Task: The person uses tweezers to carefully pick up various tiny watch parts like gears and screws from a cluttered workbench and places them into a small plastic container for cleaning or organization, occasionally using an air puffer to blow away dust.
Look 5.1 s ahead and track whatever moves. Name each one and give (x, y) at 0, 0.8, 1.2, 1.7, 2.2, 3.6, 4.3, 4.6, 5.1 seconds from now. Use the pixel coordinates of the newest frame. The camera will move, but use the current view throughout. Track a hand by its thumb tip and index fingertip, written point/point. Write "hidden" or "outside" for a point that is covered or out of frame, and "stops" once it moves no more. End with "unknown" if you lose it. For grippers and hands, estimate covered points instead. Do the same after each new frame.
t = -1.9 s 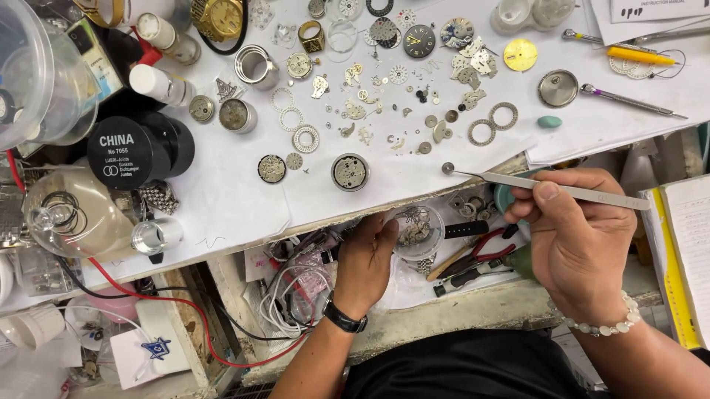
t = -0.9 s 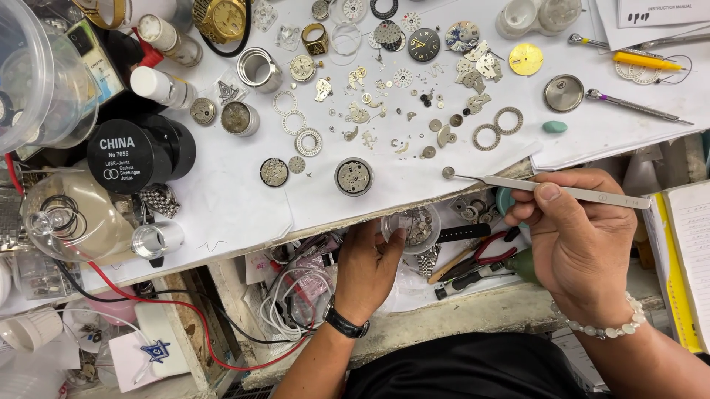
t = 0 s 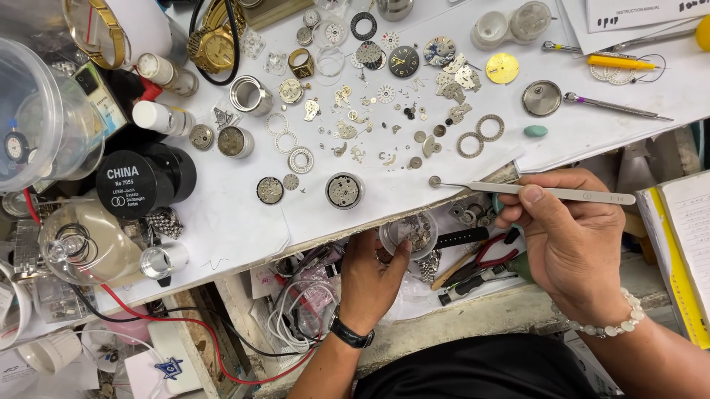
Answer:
steel tweezers: (539, 192) (539, 192) (539, 192) (538, 191) (539, 191) (493, 243) (489, 252) (541, 291) (501, 300)
left hand: (406, 245)/(384, 250) (407, 248)/(386, 234) (409, 249)/(384, 224) (408, 251)/(384, 229) (408, 250)/(381, 221) (413, 251)/(381, 213) (411, 252)/(381, 218) (430, 288)/(389, 236) (425, 317)/(416, 298)
right hand: (526, 188)/(526, 190) (526, 188)/(529, 189) (526, 188)/(529, 189) (528, 188)/(530, 185) (527, 188)/(527, 187) (493, 252)/(481, 243) (482, 253)/(483, 246) (508, 290)/(502, 271) (467, 319)/(466, 306)

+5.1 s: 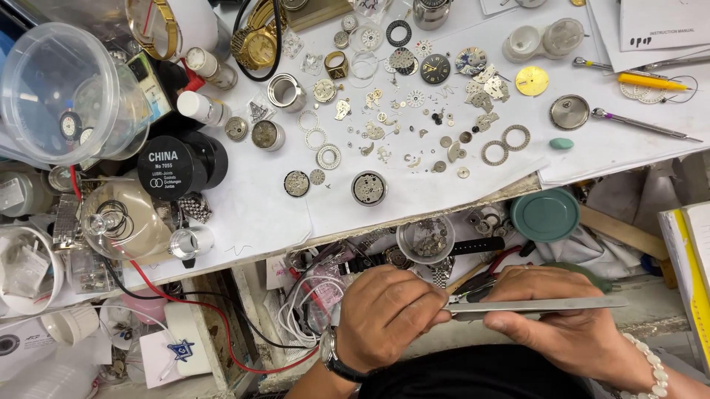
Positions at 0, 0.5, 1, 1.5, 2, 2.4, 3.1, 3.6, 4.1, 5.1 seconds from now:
steel tweezers: (527, 305) (548, 309) (539, 229) (519, 213) (620, 189) (607, 196) (531, 223) (535, 223) (490, 267) (374, 281)
small round watch barrel gear: (465, 137) (465, 137) (465, 137) (465, 137) (498, 151) (491, 161) (427, 175) (432, 174) (435, 191) (433, 192)
left hand: (451, 314)/(442, 296) (448, 320)/(452, 325) (371, 264)/(349, 248) (384, 257)/(358, 245) (371, 267)/(347, 245) (383, 251)/(359, 238) (394, 196)/(307, 162) (398, 209)/(311, 170) (431, 257)/(414, 255) (402, 247)/(389, 246)
right hand: (490, 321)/(489, 310) (525, 322)/(511, 308) (518, 202)/(514, 201) (508, 197)/(497, 191) (592, 180)/(601, 176) (583, 190)/(590, 184) (500, 210)/(507, 211) (503, 209)/(511, 208) (483, 260)/(471, 254) (498, 274)/(505, 254)

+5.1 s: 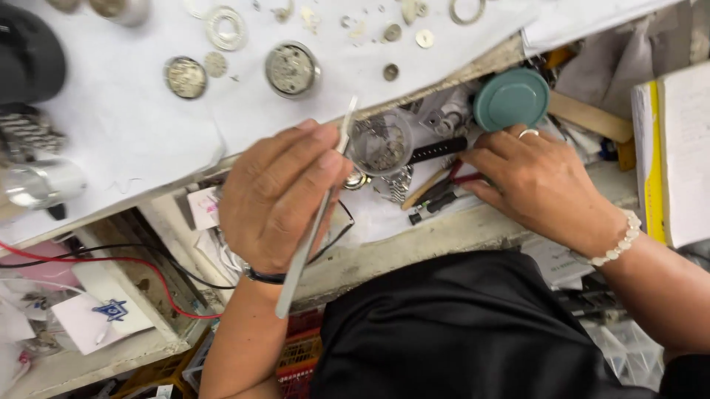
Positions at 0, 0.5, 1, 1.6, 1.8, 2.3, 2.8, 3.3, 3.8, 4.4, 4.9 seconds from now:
steel tweezers: (317, 211) (331, 207) (342, 191) stops
small round watch barrel gear: (390, 72) (390, 72) (382, 80) (382, 81) (382, 81) (381, 79) (384, 80) (382, 83) stops
green rubber air puffer: hidden (563, 193) outside outside (400, 22) (515, 168) (492, 200) stops
teal cleaning putty: outside outside outside outside outside outside outside hidden hidden hidden (392, 73)
left hand: (352, 161)/(332, 160) (357, 158)/(350, 164) (362, 146)/(361, 150) (362, 147)/(358, 154) (359, 147)/(359, 155) (359, 146)/(360, 154) (359, 146)/(365, 157) (361, 152)/(357, 162) stops
right hand: (463, 184)/(472, 160) (564, 214)/(525, 178) outside outside outside (465, 196)/(464, 160) (563, 7)/outside (386, 88)/(381, 75) (390, 82)/(378, 69) (384, 96)/(380, 81) (390, 86)/(394, 75)

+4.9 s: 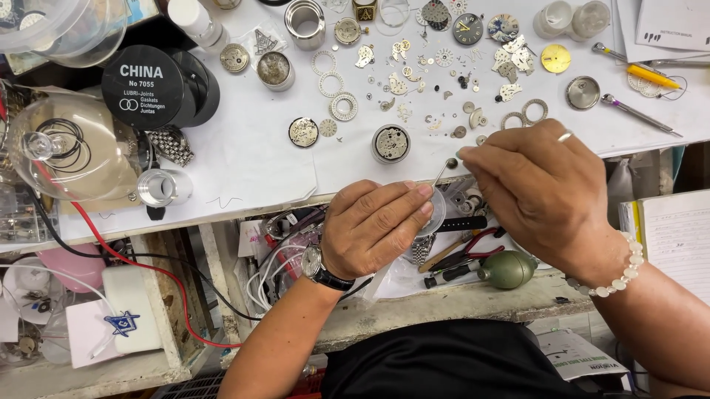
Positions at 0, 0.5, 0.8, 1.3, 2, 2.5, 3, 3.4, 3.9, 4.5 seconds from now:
steel tweezers: (407, 233) (405, 233) (404, 234) (404, 236) (404, 237) (404, 236) (402, 237) (402, 236) (394, 229) (391, 227)
teal cleaning putty: (460, 154) (456, 160) (447, 162) (445, 165) (457, 143) (446, 164) (457, 152) (448, 153) (437, 168) (447, 163)
left hand: (429, 206)/(428, 212) (427, 207)/(428, 208) (427, 204)/(428, 209) (428, 206)/(428, 209) (426, 206)/(427, 209) (426, 204)/(428, 208) (422, 207)/(426, 207) (425, 207)/(424, 206) (425, 200)/(422, 194) (421, 198)/(421, 195)
right hand: (459, 162)/(465, 156) (463, 162)/(462, 167) (458, 161)/(455, 152) (453, 169)/(453, 162) (465, 146)/(469, 144) (455, 158)/(457, 154) (464, 153)/(464, 152) (460, 156)/(460, 149) (453, 171)/(449, 163) (455, 172)/(450, 164)

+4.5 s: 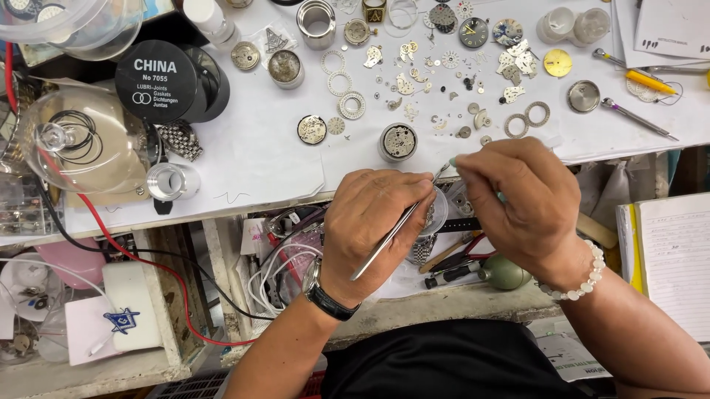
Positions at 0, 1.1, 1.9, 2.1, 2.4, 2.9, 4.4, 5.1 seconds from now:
steel tweezers: (399, 223) (522, 276) (534, 233) (564, 189) (536, 182) (521, 196) (504, 199) (506, 200)
small round watch barrel gear: hidden (466, 154) (461, 154) (447, 144) (420, 140) (410, 143) stops
teal cleaning putty: (454, 162) (596, 129) stops
left hand: (429, 194)/(429, 192) (474, 264)/(469, 249) (429, 157)/(379, 89) (427, 158)/(384, 89) (427, 163)/(379, 89) stops
right hand: (461, 171)/(456, 163) (565, 260)/(567, 182) (501, 205)/(505, 199) (513, 177)/(530, 169) (485, 168)/(500, 162) (475, 178)/(485, 163) (461, 177)/(467, 170) (464, 178)/(470, 171)

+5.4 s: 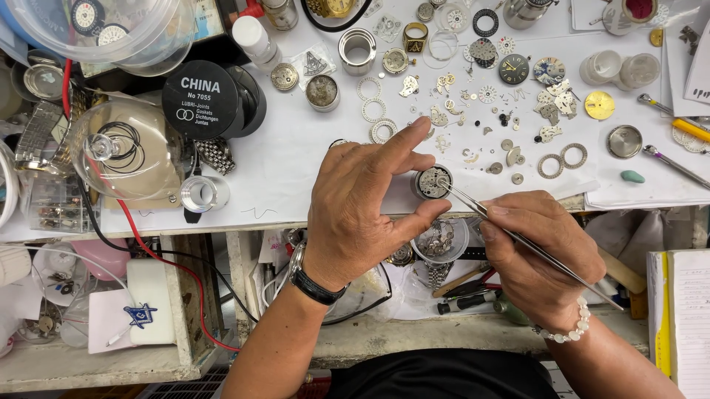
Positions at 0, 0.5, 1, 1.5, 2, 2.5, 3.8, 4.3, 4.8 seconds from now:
steel tweezers: (529, 244) (555, 244) (569, 317) (555, 319) (517, 295) (484, 298) (473, 288) (471, 285) (477, 281)
small round watch barrel gear: (440, 182) (460, 181) (478, 268) (445, 265) (429, 269) (443, 279) (441, 274) (442, 273) (446, 266)
left hand: (450, 197)/(418, 129) (457, 208)/(418, 142) (446, 287)/(450, 238) (433, 268)/(435, 250) (423, 279)/(419, 259) (435, 287)/(433, 268) (442, 279)/(439, 261) (444, 277)/(440, 261) (445, 273)/(441, 257)
right hand: (487, 217)/(495, 212) (510, 221)/(521, 213) (520, 297)/(526, 289) (516, 322)/(527, 290) (506, 299)/(513, 277) (465, 290)/(468, 280) (462, 277)/(461, 272) (463, 276)/(461, 270) (468, 272)/(469, 267)

